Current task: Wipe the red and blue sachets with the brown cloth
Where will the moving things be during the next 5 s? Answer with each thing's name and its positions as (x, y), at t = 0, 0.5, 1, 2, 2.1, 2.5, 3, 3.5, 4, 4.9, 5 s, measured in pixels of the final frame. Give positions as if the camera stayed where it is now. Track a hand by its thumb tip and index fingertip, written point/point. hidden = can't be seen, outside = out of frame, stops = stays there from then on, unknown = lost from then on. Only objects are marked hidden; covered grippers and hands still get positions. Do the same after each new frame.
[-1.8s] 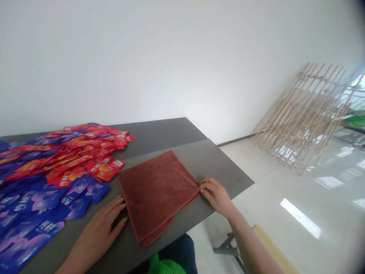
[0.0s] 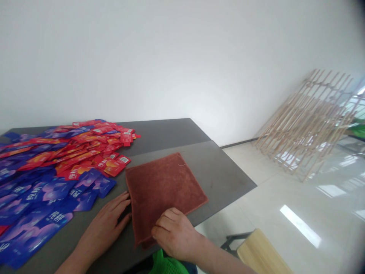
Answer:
brown cloth: (164, 193) (164, 193) (165, 193) (166, 197) (166, 197) (159, 202) (157, 207) (153, 204) (150, 203) stops
right hand: (153, 239)/(156, 238) (148, 236)/(153, 235) (148, 273)/(147, 251) (182, 167)/(183, 170) (180, 169)/(181, 172) (148, 180)/(148, 180) (126, 199)/(130, 181) (178, 224)/(165, 200) (174, 219)/(166, 215) (137, 255)/(141, 253) (133, 252)/(137, 247)

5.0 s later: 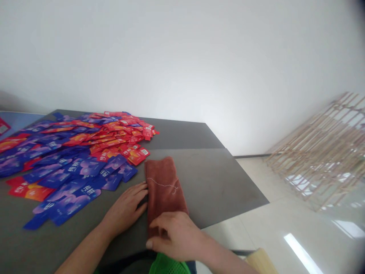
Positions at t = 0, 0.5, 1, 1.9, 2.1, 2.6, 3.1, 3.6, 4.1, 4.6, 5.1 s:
brown cloth: (165, 195) (165, 200) (165, 199) (170, 180) stops
thin white thread: (165, 185) (165, 185) (165, 185) (165, 185) (165, 185) (174, 168) (173, 167) (176, 164) (207, 149) hidden hidden
left hand: (146, 203)/(153, 191) (145, 203)/(152, 193) (143, 205)/(151, 193) (145, 205)/(150, 193) (145, 205)/(150, 193) (145, 205)/(149, 192) (145, 205)/(149, 193) (146, 205)/(149, 193) (146, 205)/(149, 193) (143, 205)/(146, 191) (144, 203)/(147, 191)
right hand: (151, 234)/(153, 230) (146, 164)/(153, 164) (148, 160)/(153, 161) (182, 156)/(183, 155) (178, 174)/(179, 173) (181, 170)/(179, 172) (180, 177)/(178, 178) (181, 170)/(181, 172) (221, 149)/(222, 153) (259, 172)/(262, 170) (187, 161)/(190, 160)

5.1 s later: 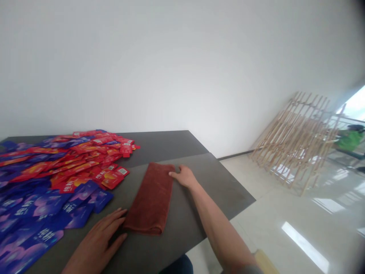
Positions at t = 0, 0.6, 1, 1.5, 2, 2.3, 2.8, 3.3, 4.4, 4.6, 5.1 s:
brown cloth: (152, 197) (151, 198) (147, 217) (150, 224) (180, 170) (170, 192) (177, 189) stops
blue sachet: (82, 195) (82, 195) (82, 195) (82, 195) (82, 195) (82, 195) (82, 195) (82, 195) (53, 200) (52, 200) (47, 208)
left hand: (124, 234)/(128, 218) (126, 235)/(130, 218) (125, 235)/(132, 219) (123, 237)/(133, 221) (123, 240)/(132, 223) (124, 244)/(133, 224) outside/(109, 250) unknown
right hand: (171, 173)/(175, 172) (160, 175)/(158, 171) (152, 255)/(151, 238) (148, 214)/(158, 206) (184, 176)/(188, 169) (171, 201)/(171, 191) (161, 200)/(165, 192) (165, 204)/(163, 194) stops

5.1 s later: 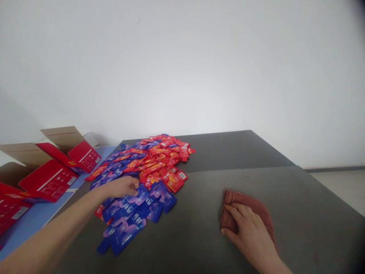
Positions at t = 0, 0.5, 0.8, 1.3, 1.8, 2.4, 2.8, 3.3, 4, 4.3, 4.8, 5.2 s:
brown cloth: (247, 214) (247, 215) (245, 215) (242, 212) (201, 219) (199, 221) (225, 215) (214, 207) (201, 221) (230, 199) (227, 202) (240, 202)
blue sachet: (139, 194) (140, 195) (169, 203) (204, 224) (204, 221) (205, 218) (205, 216) (200, 225) stops
left hand: (137, 194)/(135, 194) (141, 194)/(135, 195) (164, 202)/(157, 203) (205, 216)/(201, 213) (185, 226)/(186, 224) (186, 230)/(188, 230) (187, 229)/(188, 231) (187, 229)/(185, 231) (188, 231)/(189, 231) (187, 230)/(189, 230) (171, 244)/(180, 223) (191, 246)/(198, 224)
right hand: (229, 227)/(225, 208) (228, 227)/(226, 208) (227, 226)/(225, 209) (240, 231)/(239, 206) (209, 236)/(201, 211) (207, 234)/(202, 220) (229, 229)/(219, 216) (216, 223)/(208, 209) (208, 230)/(204, 218) (232, 212)/(228, 206) (230, 215)/(227, 208) (244, 214)/(240, 208)

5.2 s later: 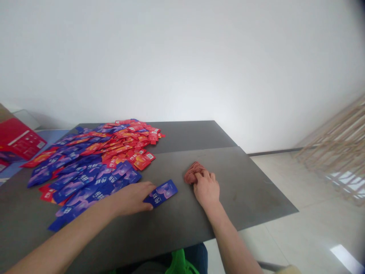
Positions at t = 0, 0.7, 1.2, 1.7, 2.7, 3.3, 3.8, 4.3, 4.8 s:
brown cloth: (195, 174) (198, 174) (197, 175) (165, 180) (173, 162) (176, 161) (164, 199) (167, 184) (161, 180)
blue sachet: (163, 193) (163, 188) (164, 185) (162, 199) (165, 186) (165, 186) (167, 180) (160, 197) (161, 198)
left hand: (151, 209)/(160, 193) (155, 196)/(162, 189) (160, 179)/(158, 182) (155, 203)/(154, 202) stops
right hand: (196, 181)/(195, 179) (199, 183)/(197, 179) (198, 184)/(196, 177) (169, 188)/(161, 178) (173, 169)/(173, 167) (178, 167)/(175, 163) (171, 209)/(164, 204) (170, 196)/(167, 192) (166, 184)/(161, 180)

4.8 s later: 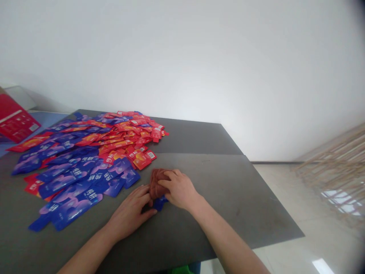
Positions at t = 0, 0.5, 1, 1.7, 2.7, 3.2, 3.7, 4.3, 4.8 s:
brown cloth: (161, 183) (166, 179) (196, 178) (201, 195) stops
blue sachet: (160, 202) (161, 200) (165, 189) (176, 177) (212, 150) stops
blue sachet: hidden hidden hidden hidden hidden hidden hidden (119, 167) (125, 158)
left hand: (154, 210)/(151, 209) (154, 210)/(150, 210) (152, 208)/(151, 209) (165, 191)/(163, 190) (177, 156)/(176, 155) (96, 162)/(89, 166) (116, 177)/(116, 174) (115, 173)/(117, 169) (125, 162)/(121, 163)
right hand: (167, 189)/(162, 183) (173, 183)/(169, 177) (198, 186)/(197, 183) (204, 209)/(198, 197) (202, 211)/(198, 199) (203, 209)/(201, 199) stops

